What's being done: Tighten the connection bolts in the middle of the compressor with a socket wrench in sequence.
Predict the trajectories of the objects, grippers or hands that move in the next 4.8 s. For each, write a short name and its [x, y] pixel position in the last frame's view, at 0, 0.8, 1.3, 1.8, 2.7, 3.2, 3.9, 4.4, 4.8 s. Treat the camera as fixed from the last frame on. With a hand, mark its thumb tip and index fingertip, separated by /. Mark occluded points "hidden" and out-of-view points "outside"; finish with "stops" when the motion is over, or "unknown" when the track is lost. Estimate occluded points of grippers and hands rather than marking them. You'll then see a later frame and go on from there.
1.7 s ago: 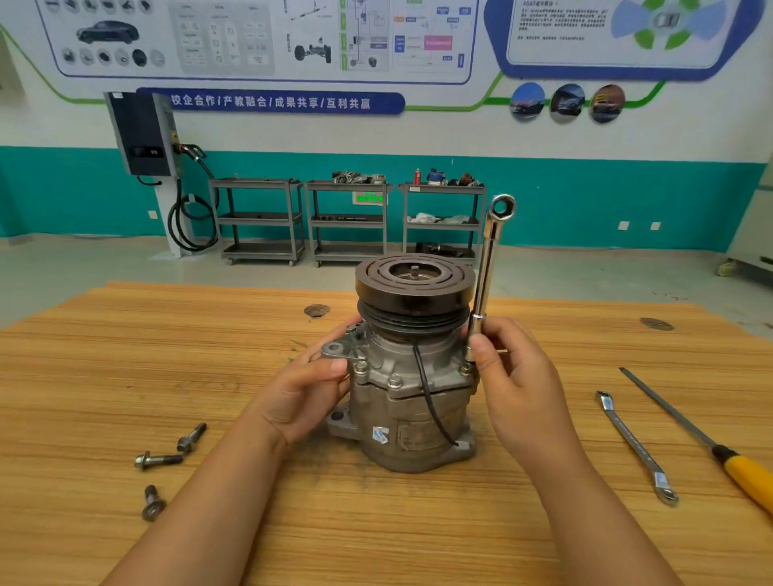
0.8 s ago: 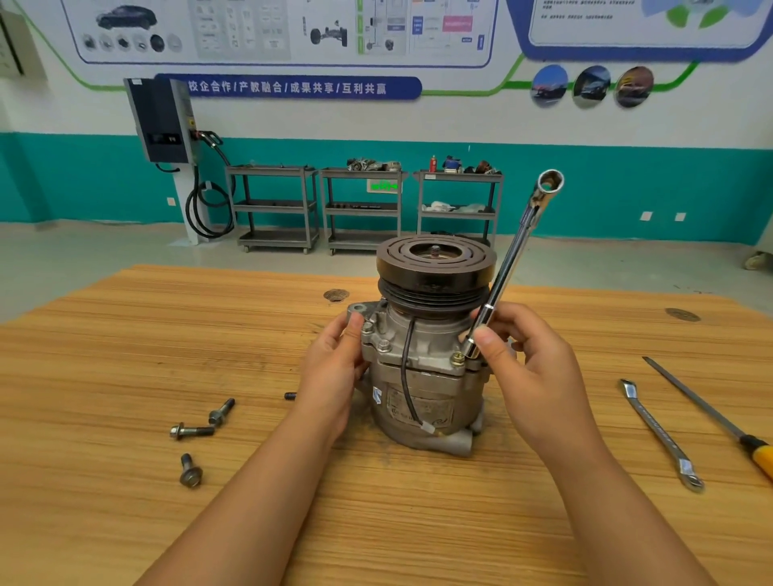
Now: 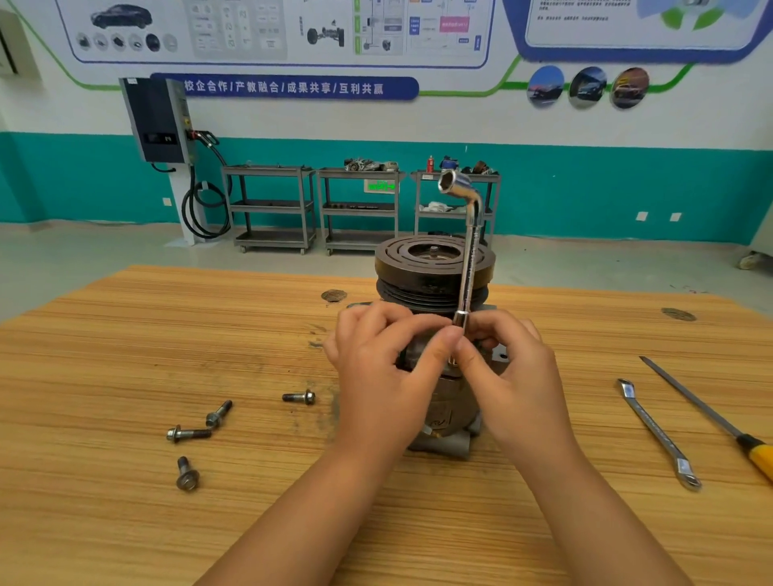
chrome L-shaped socket wrench: [469, 263] [467, 263] [466, 266] [469, 276] [466, 276] [469, 267] [553, 240] [515, 260] [501, 265]
left hand: [457, 326]/[455, 320] [462, 318]/[470, 329] [475, 321]/[469, 329] [524, 183]/[456, 145] [494, 182]/[459, 181] [498, 189]/[497, 191] [509, 202]/[519, 224] [526, 243]/[528, 245] [523, 237]/[515, 254]
right hand: [443, 332]/[448, 326] [443, 348]/[446, 351] [443, 350]/[458, 358] [428, 355]/[459, 363] [427, 360]/[455, 357] [431, 350]/[445, 340] [502, 304]/[496, 288] [481, 320]/[480, 293] [485, 316]/[487, 305]

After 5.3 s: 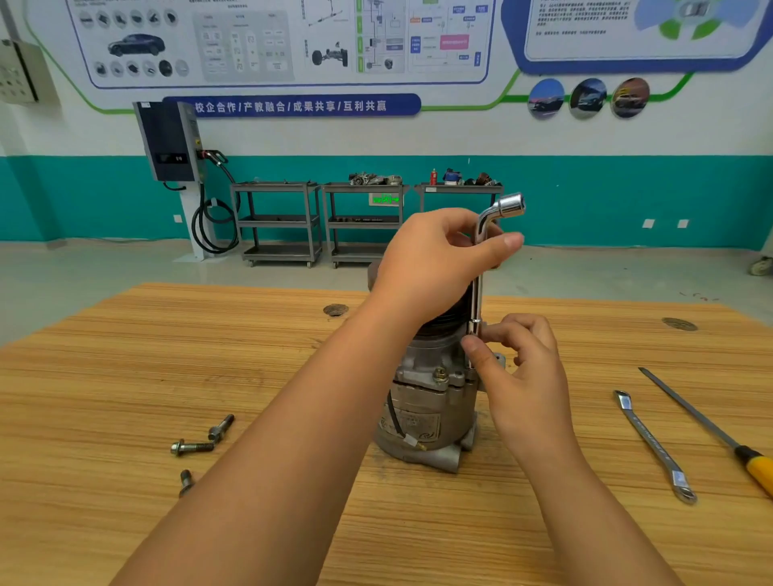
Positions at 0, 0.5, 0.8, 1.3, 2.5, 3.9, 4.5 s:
chrome L-shaped socket wrench: [477, 286] [480, 305] [482, 316] [517, 275] [557, 282] [460, 285] [456, 294]
left hand: [517, 228]/[505, 240] [538, 171]/[542, 229] [537, 178]/[526, 220] [467, 248]/[410, 248] [494, 396]/[345, 313] [407, 408]/[366, 354] [475, 251]/[469, 230]
right hand: [458, 337]/[470, 336] [459, 340]/[467, 339] [456, 338]/[472, 340] [490, 319]/[473, 328] [528, 323]/[504, 348] [441, 336]/[445, 304] [431, 339]/[442, 320]

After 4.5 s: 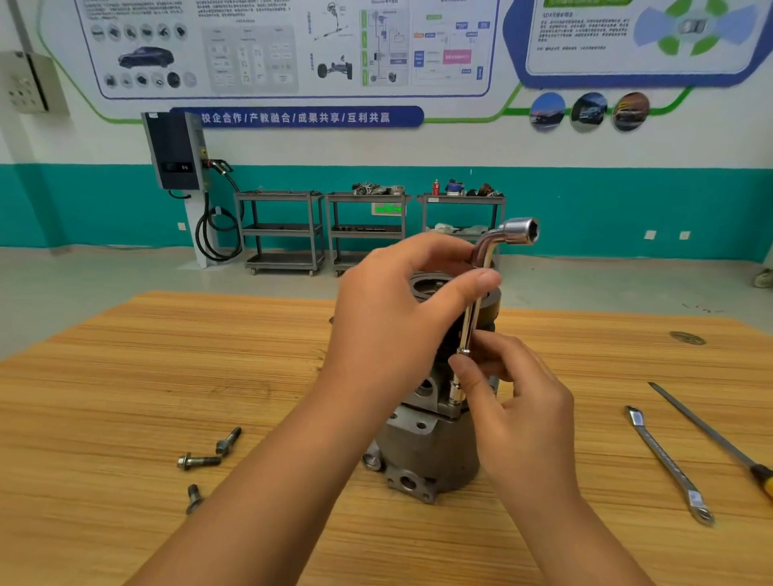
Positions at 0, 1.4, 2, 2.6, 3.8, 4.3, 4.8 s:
chrome L-shaped socket wrench: [472, 311] [464, 317] [480, 293] [501, 307] [500, 308] [504, 307] [585, 287]
left hand: [492, 268]/[486, 247] [492, 261]/[483, 255] [486, 231]/[509, 238] [517, 253]/[519, 251] [547, 214]/[489, 265] [537, 209]/[507, 262] [510, 309]/[430, 256]
right hand: [445, 354]/[458, 336] [434, 380]/[458, 393] [453, 364]/[469, 364] [480, 363]/[485, 354] [467, 377]/[493, 378] [470, 370]/[466, 361] [538, 331]/[539, 311]

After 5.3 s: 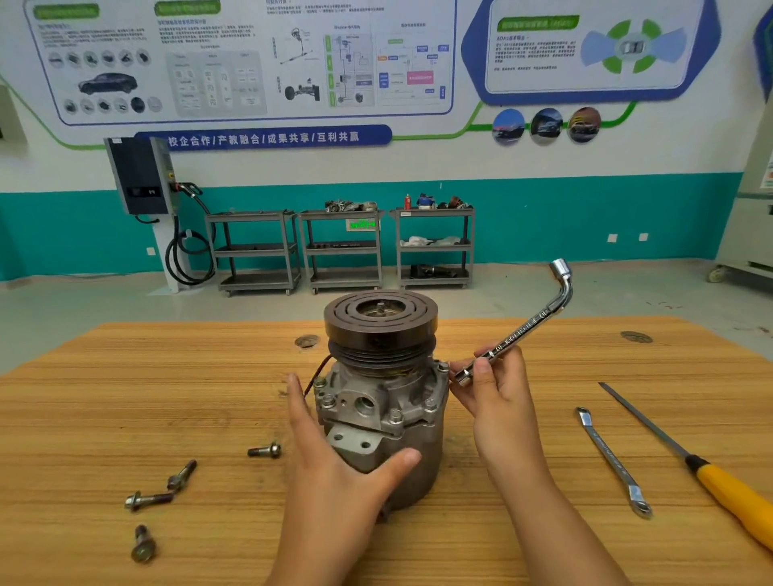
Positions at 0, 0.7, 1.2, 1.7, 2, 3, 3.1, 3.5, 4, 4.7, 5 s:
chrome L-shaped socket wrench: [524, 329] [483, 319] [429, 320] [424, 331] [430, 328] [462, 305] [488, 301] [453, 306] [456, 313] [461, 316] [460, 321]
left hand: [427, 446]/[282, 358] [351, 425]/[347, 396] [336, 405]/[339, 382] [481, 296]/[454, 297] [461, 301]/[448, 305] [470, 304]/[466, 294] [466, 301]/[467, 299] [453, 307]/[466, 299] [495, 271]/[472, 260] [482, 274]/[473, 268] [476, 257]/[462, 224]
right hand: [476, 354]/[466, 348] [468, 349]/[454, 329] [434, 367]/[430, 352] [417, 374]/[444, 379] [433, 368]/[419, 373] [448, 352]/[449, 355] [463, 338]/[461, 349] [451, 347]/[439, 332] [447, 354]/[446, 346] [446, 354]/[447, 351] [442, 352]/[450, 354]

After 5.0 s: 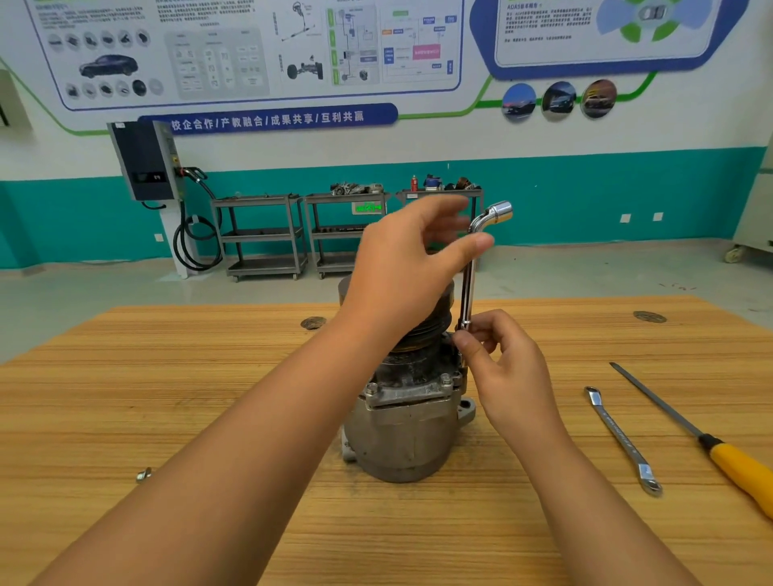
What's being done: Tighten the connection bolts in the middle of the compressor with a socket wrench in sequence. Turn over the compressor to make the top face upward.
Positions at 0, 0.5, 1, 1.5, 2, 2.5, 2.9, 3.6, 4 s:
gray metal compressor with pulley: [405, 377] [398, 375] [396, 376] [394, 376] [398, 376] [400, 382] [392, 394] [395, 428] [392, 422]
chrome L-shaped socket wrench: [467, 290] [507, 292] [512, 404] [515, 412] [476, 375] stops
left hand: [484, 230]/[469, 196] [331, 350]/[332, 326] [380, 418]/[327, 327] [393, 437]/[309, 319] [393, 436]/[329, 332] [387, 448]/[333, 340] [364, 419]/[332, 362] [340, 365]/[346, 403] [330, 365]/[322, 374]
right hand: [449, 330]/[456, 332] [499, 322]/[496, 325] [523, 409]/[537, 424] [526, 414]/[540, 413] [413, 442]/[473, 312] [407, 448]/[462, 324] [419, 410]/[451, 327] [426, 360]/[434, 379] [440, 380]/[458, 321]

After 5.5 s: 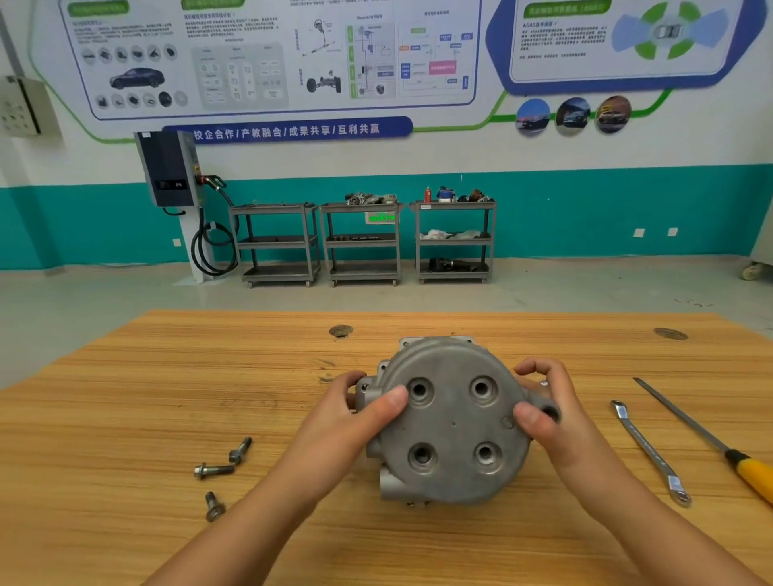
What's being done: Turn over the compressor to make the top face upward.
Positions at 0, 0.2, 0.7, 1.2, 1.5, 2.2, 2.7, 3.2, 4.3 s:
gray metal compressor with pulley: [447, 418] [461, 408] [452, 394] [457, 377] [445, 378] [444, 378] [444, 376] [445, 376] [451, 378]
short steel flange bolt: [311, 430] [311, 430] [311, 430] [311, 430] [311, 430] hidden hidden [418, 277] hidden
left hand: [399, 395]/[381, 364] [415, 361]/[408, 384] [407, 313]/[403, 379] [423, 382]/[421, 415] [393, 379]/[401, 412] [324, 404]/[329, 379] [337, 389]/[339, 373] [412, 271]/[407, 252] [447, 296]/[444, 285]
right hand: [509, 423]/[507, 368] [529, 388]/[513, 373] [512, 311]/[495, 341] [515, 329]/[488, 331] [506, 360]/[491, 342] [487, 400]/[501, 341] [489, 389]/[502, 347] [481, 392]/[498, 352] [612, 398]/[611, 410]

